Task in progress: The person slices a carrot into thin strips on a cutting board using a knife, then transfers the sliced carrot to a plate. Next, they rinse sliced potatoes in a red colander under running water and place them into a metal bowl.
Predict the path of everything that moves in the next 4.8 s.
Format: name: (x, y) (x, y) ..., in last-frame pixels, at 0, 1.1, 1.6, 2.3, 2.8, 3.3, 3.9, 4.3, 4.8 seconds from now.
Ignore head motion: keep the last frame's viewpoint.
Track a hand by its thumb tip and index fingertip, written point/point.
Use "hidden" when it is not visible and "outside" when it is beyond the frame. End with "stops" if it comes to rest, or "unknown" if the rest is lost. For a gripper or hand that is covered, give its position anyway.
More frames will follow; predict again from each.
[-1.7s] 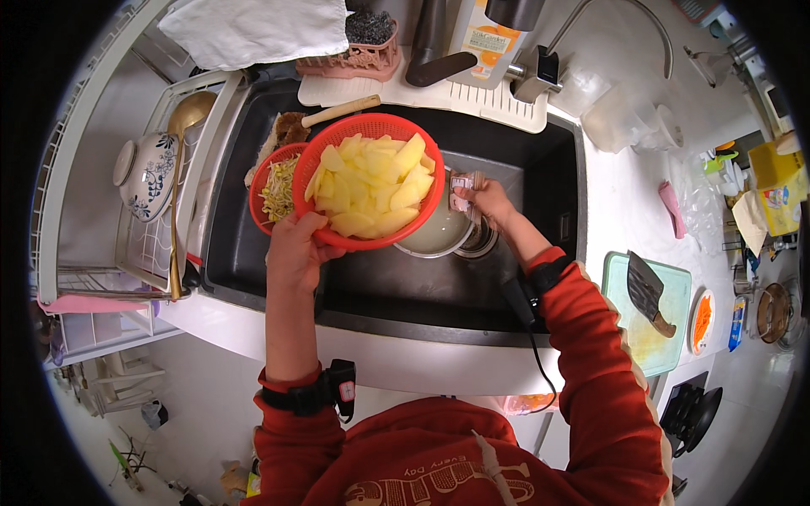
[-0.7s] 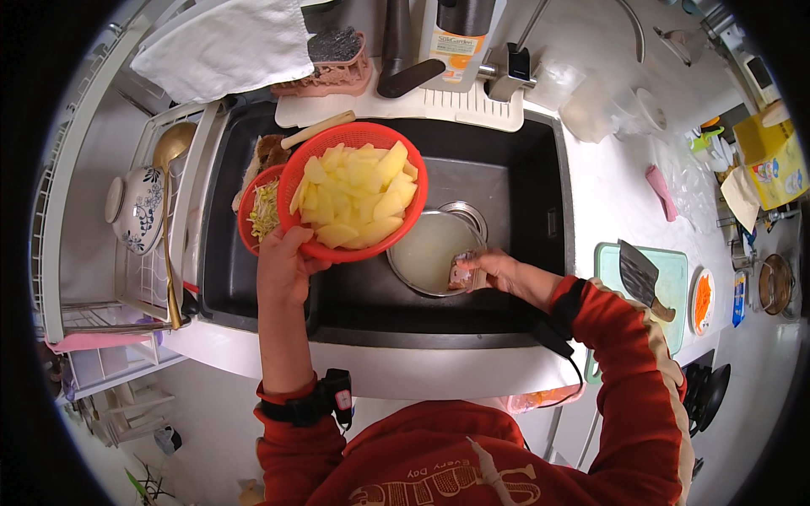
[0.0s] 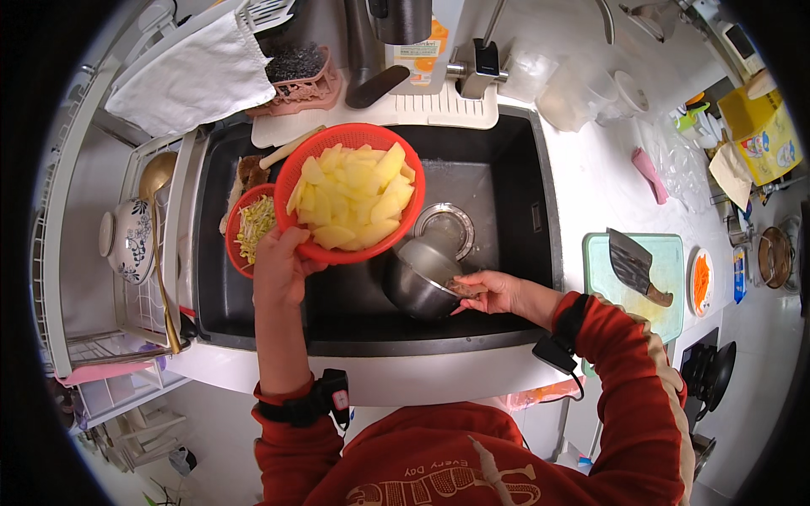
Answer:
red plastic colander: (349, 192) (336, 187) (340, 204) (343, 216) (326, 216) stops
steel bowl: (424, 277) (442, 215) (410, 224) stops
potato slices: (351, 196) (337, 191) (342, 207) (344, 218) (328, 219) (321, 220) (331, 223) (331, 223) (326, 219)
small pink-brown packet: (466, 288) (469, 250) (430, 239) (438, 149) (406, 123) (417, 233) (415, 236) (421, 241) (421, 241)
left hand: (302, 229)/(308, 212) (292, 227)/(298, 210) (301, 241)/(306, 225) (302, 251)/(306, 234) (286, 257)/(291, 240) (281, 260)/(285, 241) (290, 260)/(293, 242) (291, 259)/(294, 242) (284, 258)/(286, 239)
right hand: (455, 276)/(449, 286) (459, 229)/(456, 234) (426, 236)/(427, 232) (446, 159)/(442, 149) (413, 123)/(402, 82) (418, 220)/(415, 218) (417, 227)/(420, 226) (435, 221)/(451, 207) (443, 240)/(446, 237)

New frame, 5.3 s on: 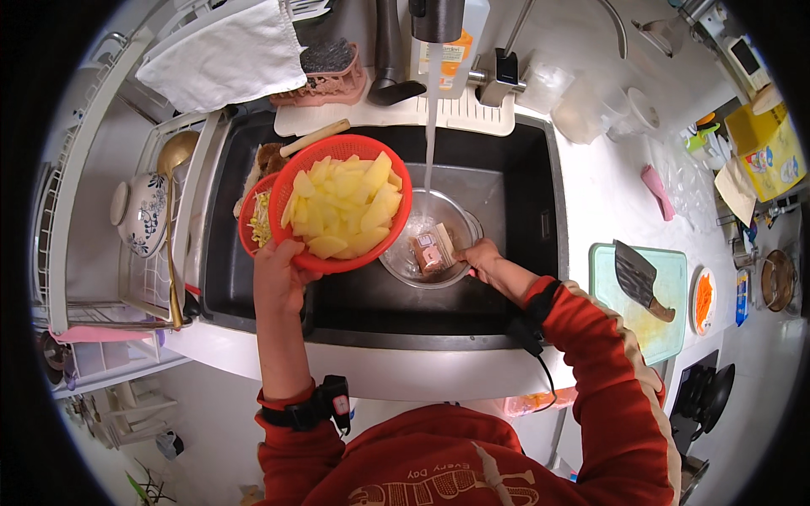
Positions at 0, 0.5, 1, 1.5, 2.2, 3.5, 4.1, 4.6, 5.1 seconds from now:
red plastic colander: (340, 204) (341, 207) (346, 205) (386, 237) (413, 247) (408, 254) (409, 256) (418, 219) (442, 219)
potato slices: (342, 205) (343, 210) (347, 208) (384, 241) (428, 223) (420, 225) stops
left hand: (297, 241)/(300, 221) (298, 243)/(301, 224) (304, 240)/(309, 223) (355, 249)/(360, 243) (394, 209)/(386, 246) (374, 241)/(365, 259) (377, 233)/(366, 255) (378, 234)/(384, 229) (406, 239)/(412, 243)
right hand: (453, 255)/(458, 254) (456, 247)/(463, 254) (445, 249)/(452, 259) (458, 230)/(468, 234) (441, 254)/(445, 261) (451, 266)/(451, 270) (450, 263)/(450, 268) (461, 233)/(468, 221) (485, 219)/(490, 211)

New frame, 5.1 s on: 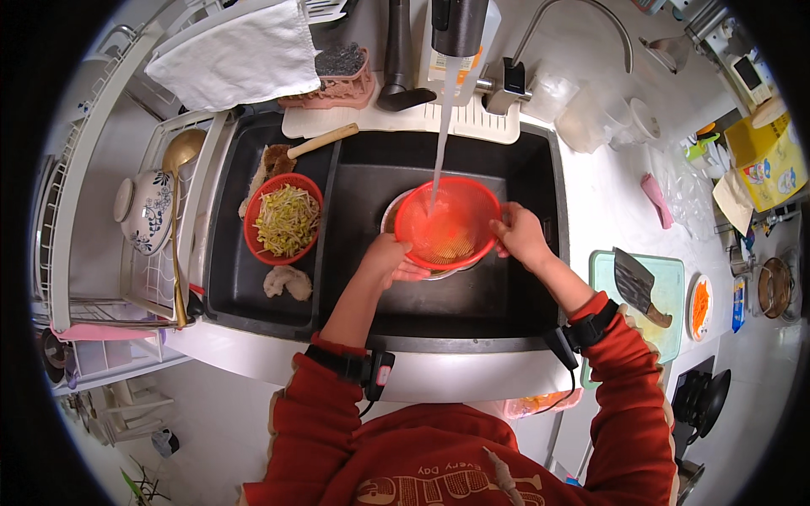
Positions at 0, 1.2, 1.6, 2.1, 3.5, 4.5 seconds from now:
red plastic colander: (447, 224) (490, 238) (468, 233) (476, 236) (490, 260) (399, 280)
left hand: (411, 243)/(416, 247) (369, 241)/(368, 262) (382, 253)/(380, 267) (376, 257)/(377, 270) (370, 261)/(370, 268) (312, 250)/(321, 254)
right hand: (489, 225)/(494, 217) (529, 244)/(511, 259) (496, 234)/(484, 248) (506, 235)/(497, 250) (528, 246)/(515, 266) (450, 316)/(461, 296)

